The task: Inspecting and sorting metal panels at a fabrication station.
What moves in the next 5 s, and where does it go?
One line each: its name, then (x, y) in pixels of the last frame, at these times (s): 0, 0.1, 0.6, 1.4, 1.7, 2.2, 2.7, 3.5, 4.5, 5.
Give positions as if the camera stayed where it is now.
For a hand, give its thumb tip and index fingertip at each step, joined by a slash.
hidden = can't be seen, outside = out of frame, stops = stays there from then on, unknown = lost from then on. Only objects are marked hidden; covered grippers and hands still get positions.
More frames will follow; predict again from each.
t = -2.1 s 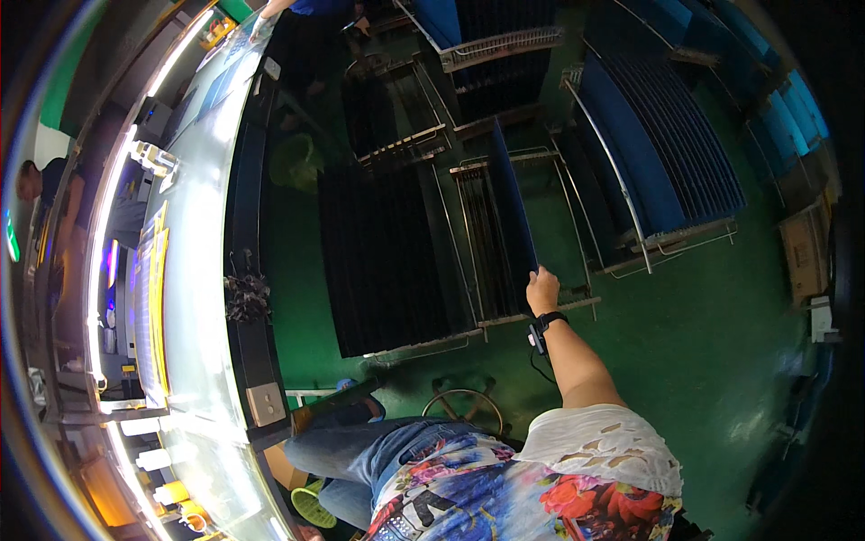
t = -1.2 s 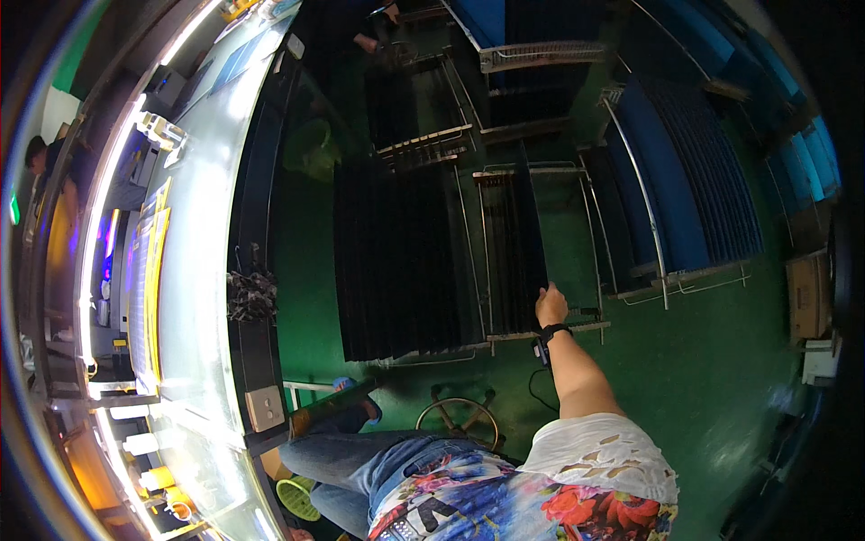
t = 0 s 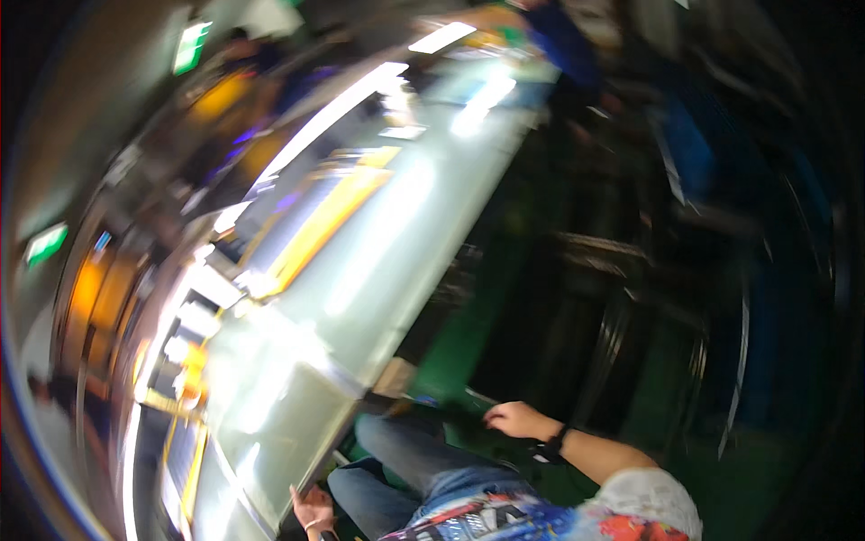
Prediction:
blue metal panel: hidden hidden (230, 154) (360, 209) (416, 206) (348, 255) stops
blue metal panel: hidden hidden hidden hidden hidden hidden hidden (611, 259) (387, 207) (220, 394)
clear film with black patterns: hidden hidden (230, 154) (360, 209) (416, 206) (348, 255) stops
left hand: (278, 494)/(291, 487) (287, 492)/(298, 486) (369, 526)/(370, 518) (349, 504)/(355, 502) (350, 493)/(357, 486) (285, 515)/(308, 509) (288, 519)/(301, 508) (290, 513)/(312, 505) (305, 491)/(328, 478) (258, 484)/(274, 475)
right hand: (483, 424)/(478, 422) (484, 396)/(481, 390) (230, 166)/(255, 194) (503, 293)/(490, 264) (534, 325)/(527, 288) (440, 312)/(441, 333) (545, 354)/(553, 354) (601, 330)/(608, 328) (548, 316)/(553, 273) (353, 446)/(345, 438)

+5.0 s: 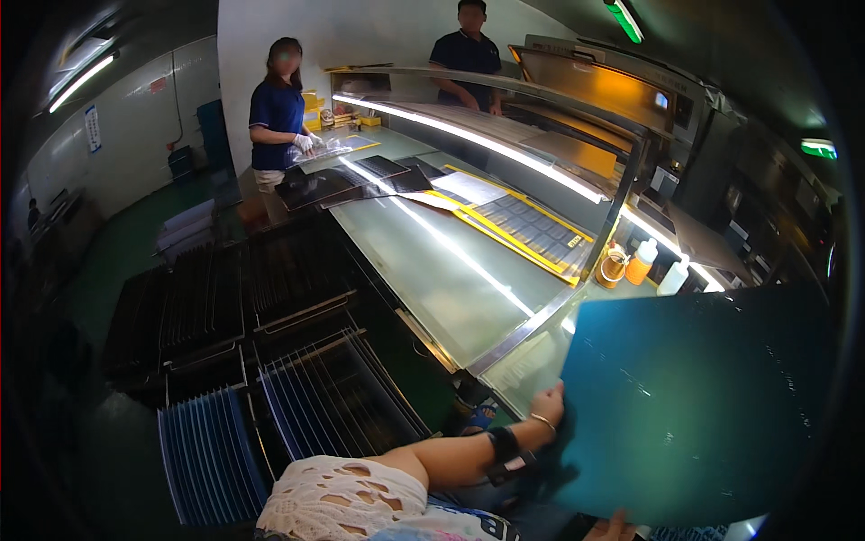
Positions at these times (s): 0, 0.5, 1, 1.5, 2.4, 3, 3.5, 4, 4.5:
blue metal panel: (710, 473) (710, 473) (710, 473) (705, 479) outside outside (723, 517) (700, 505) (715, 497)
blue metal panel: (689, 406) (551, 397) (544, 391) (535, 387) (586, 401) stops
clear film with black patterns: (710, 473) (710, 473) (710, 473) (703, 479) outside outside (707, 523) hidden (674, 514)
left hand: (559, 379)/(559, 392) (455, 307)/(445, 316) (466, 280)/(455, 287) (464, 273)/(452, 264) (720, 487)/(711, 486) outside (691, 507)/(689, 515) (671, 482)/(656, 493) (671, 436)/(679, 466)
right hand: (615, 514)/(620, 506) (540, 489)/(523, 482) outside/(669, 536) outside/(660, 536) unknown

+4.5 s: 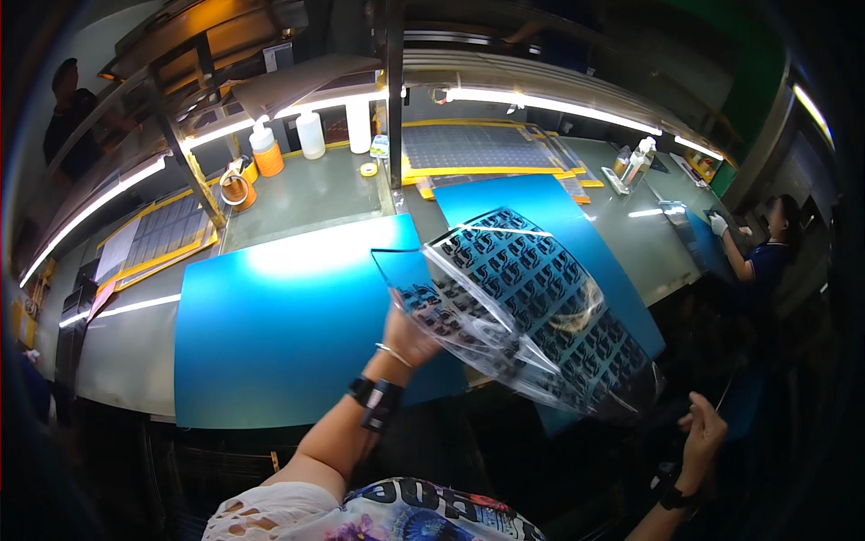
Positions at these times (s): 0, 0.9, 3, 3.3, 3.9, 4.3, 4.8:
blue metal panel: (304, 325) (304, 325) (304, 325) (304, 325) (304, 325) (306, 331) (290, 300)
clear film with black patterns: (520, 308) (286, 322) (314, 339) (314, 339) (314, 339) (313, 337) hidden
left hand: (406, 279)/(454, 289) (172, 411)/(173, 409) (183, 410)/(177, 389) (202, 279)/(191, 270) (197, 275)/(176, 273) (220, 423)/(188, 392) (96, 299)/(90, 298)
right hand: (695, 406)/(692, 399) (461, 384)/(467, 382) (409, 250)/(415, 217) (420, 256)/(419, 217) (454, 413)/(462, 363) (478, 391)/(465, 370) (485, 333)/(499, 321)

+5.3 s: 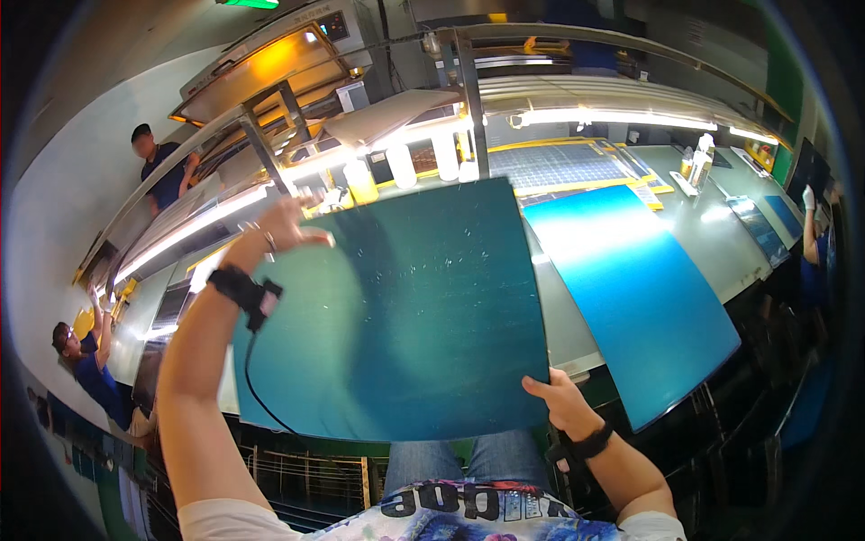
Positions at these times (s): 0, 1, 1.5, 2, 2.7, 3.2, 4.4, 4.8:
blue metal panel: (635, 291) (682, 299) (672, 332) (663, 337) (636, 257) (623, 274) stops
blue metal panel: (399, 318) (419, 356) stops
clear film with black patterns: hidden hidden (672, 329) (664, 336) (685, 184) (567, 319) (426, 353) (424, 352)
left hand: (330, 244)/(317, 200) (454, 331)/(448, 294) (611, 321)/(626, 329) (609, 340)/(643, 350) (619, 284)/(610, 283) (445, 289)/(471, 305) (265, 429)/(261, 425) (262, 424)/(260, 425)
right hand: (526, 379)/(516, 374) (742, 377)/(735, 371) (701, 441)/(697, 419) (640, 417)/(642, 410) (795, 385)/(788, 359) (735, 389)/(724, 374) (574, 396)/(571, 393) (570, 405)/(576, 407)

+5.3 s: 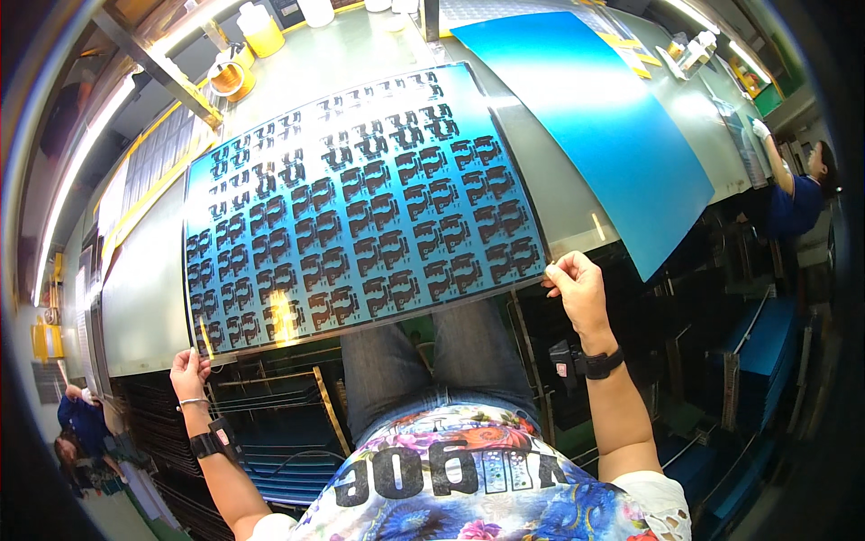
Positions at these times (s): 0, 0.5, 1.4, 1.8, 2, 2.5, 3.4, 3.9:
clear film with black patterns: (354, 216) (358, 215) (329, 233) (330, 232) (330, 232) (331, 234) (342, 233) (342, 233)
left hand: (191, 348)/(193, 351) (190, 348)/(192, 350) (202, 354)/(200, 364) (201, 352)/(199, 364) (202, 353)/(199, 364) (203, 352)/(200, 364) (202, 374)/(176, 358) (212, 201)/(196, 193)
right hand: (549, 266)/(553, 273) (554, 271)/(562, 274) (566, 279)/(571, 290) (564, 279)/(568, 288) (565, 279)/(567, 288) (562, 280)/(567, 290) (473, 111)/(455, 88) (470, 107)/(457, 81)

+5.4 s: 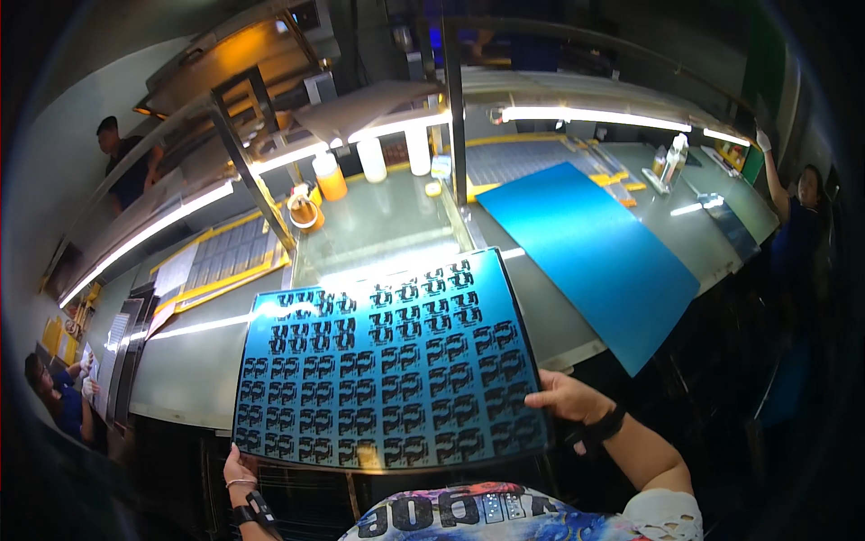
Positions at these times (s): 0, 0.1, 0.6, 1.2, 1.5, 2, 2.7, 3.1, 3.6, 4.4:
blue metal panel: (595, 254) (595, 254) (595, 254) (595, 254) (586, 252) (560, 312) (674, 362) (702, 469) (683, 465) (676, 434)
blue metal panel: (385, 365) (383, 350) (538, 88) (480, 41) hidden hidden hidden hidden hidden hidden
clear film with black patterns: (385, 365) (383, 350) (537, 88) hidden hidden hidden hidden hidden hidden hidden
left hand: (227, 443)/(240, 444) (233, 448)/(243, 448) (314, 107)/(364, 97) (455, 271)/(462, 260) (488, 291)/(496, 294) (521, 360)/(524, 358) (591, 336)/(593, 299) (533, 357)/(545, 317) (361, 362)/(361, 328) (321, 423)/(311, 372)
right hand: (525, 402)/(509, 386) (535, 424)/(517, 397) (657, 274)/(653, 233) (549, 42)/(538, 43) (673, 318)/(685, 325) (600, 442)/(591, 448) (705, 465)/(699, 453) (703, 516)/(701, 512) (657, 487)/(656, 489) (619, 462)/(620, 467)

